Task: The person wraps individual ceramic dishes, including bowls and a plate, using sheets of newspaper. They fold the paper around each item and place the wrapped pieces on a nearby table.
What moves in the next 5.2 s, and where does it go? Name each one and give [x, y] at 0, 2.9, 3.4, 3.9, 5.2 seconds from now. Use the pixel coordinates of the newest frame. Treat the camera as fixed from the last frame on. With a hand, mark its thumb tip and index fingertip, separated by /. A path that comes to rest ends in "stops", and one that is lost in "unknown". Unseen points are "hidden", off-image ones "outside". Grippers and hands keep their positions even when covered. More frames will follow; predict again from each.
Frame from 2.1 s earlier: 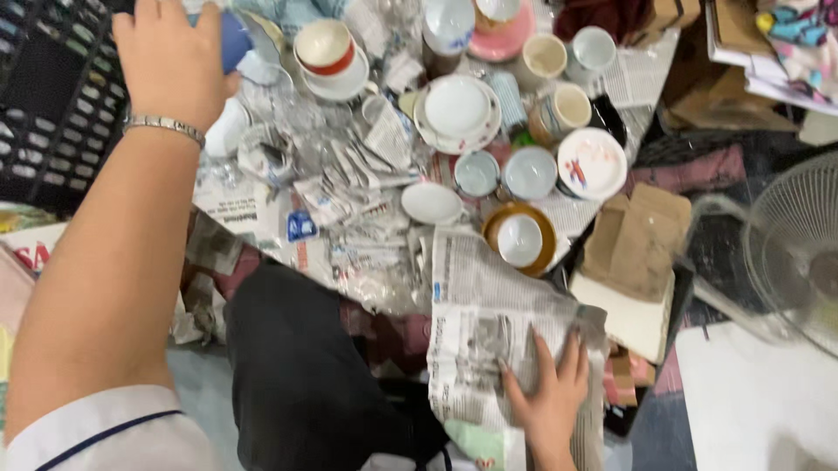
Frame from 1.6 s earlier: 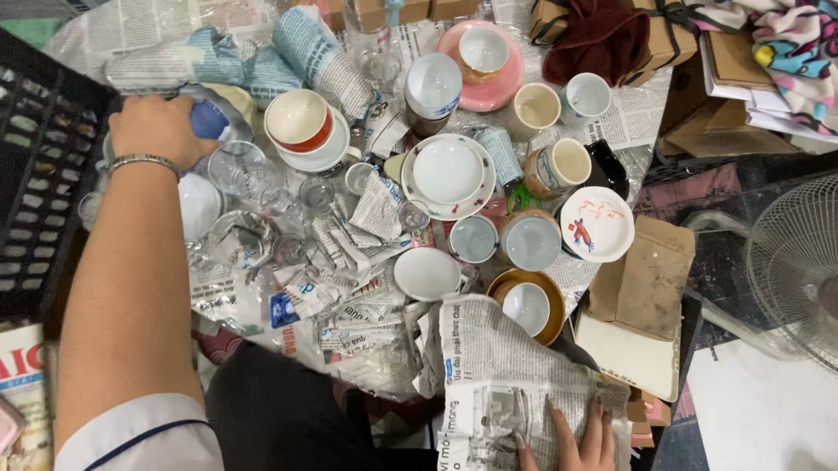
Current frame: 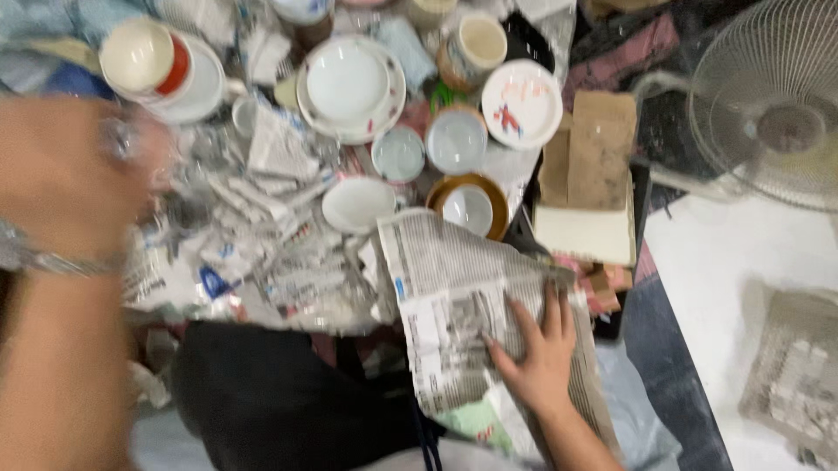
pink ceramic plate: hidden outside outside outside [491, 327]
newspaper sheet: [484, 321] hidden [451, 303] [480, 297] [456, 334]
right hand: [493, 341]/[515, 301] outside outside outside [541, 311]/[543, 295]

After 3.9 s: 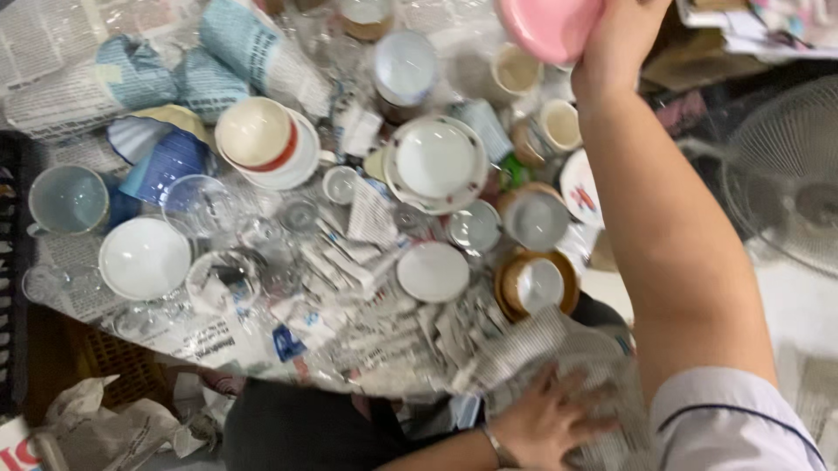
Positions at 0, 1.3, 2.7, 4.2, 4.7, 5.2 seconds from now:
pink ceramic plate: [553, 18] [563, 415] [602, 450] [594, 470] outside [583, 467]
newspaper sheet: [557, 379] [533, 417] [558, 421] [578, 448] [581, 459] [567, 445]
left hand: outside/[614, 426] outside outside/[592, 460] [565, 461]/[546, 439] [561, 462]/[541, 439] outside
right hand: outside [617, 403]/[617, 385] outside [664, 410]/[654, 405] outside outside

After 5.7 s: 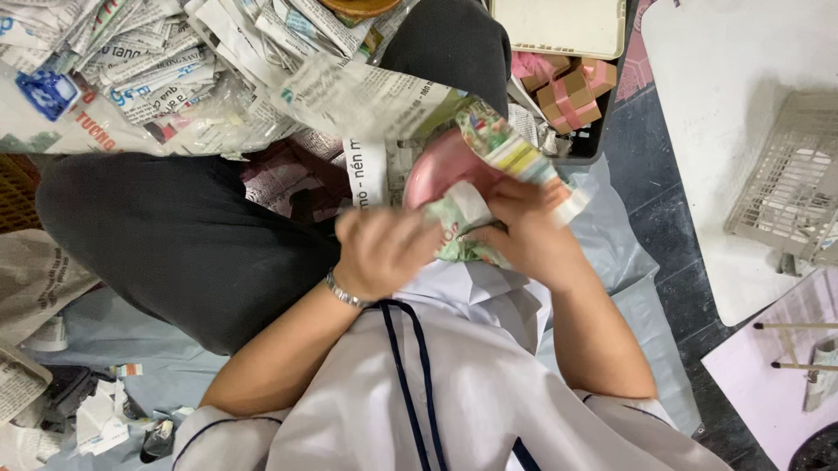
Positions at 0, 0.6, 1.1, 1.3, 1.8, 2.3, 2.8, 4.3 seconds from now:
pink ceramic plate: [452, 173] [456, 173] [462, 163] [456, 165] [456, 165] [443, 162] [443, 160] [432, 161]
left hand: [447, 236]/[443, 219] [444, 246]/[457, 214] [458, 242]/[491, 225] [455, 239]/[495, 221] [453, 239]/[487, 219] [453, 245]/[480, 223] [434, 246]/[444, 227] [438, 240]/[453, 212]
right hand: [473, 241]/[482, 216] [510, 306]/[540, 259] [541, 257]/[550, 240] [520, 277]/[531, 246] [495, 247]/[489, 241] [477, 253]/[492, 216] [427, 267]/[459, 183] [469, 231]/[463, 189]

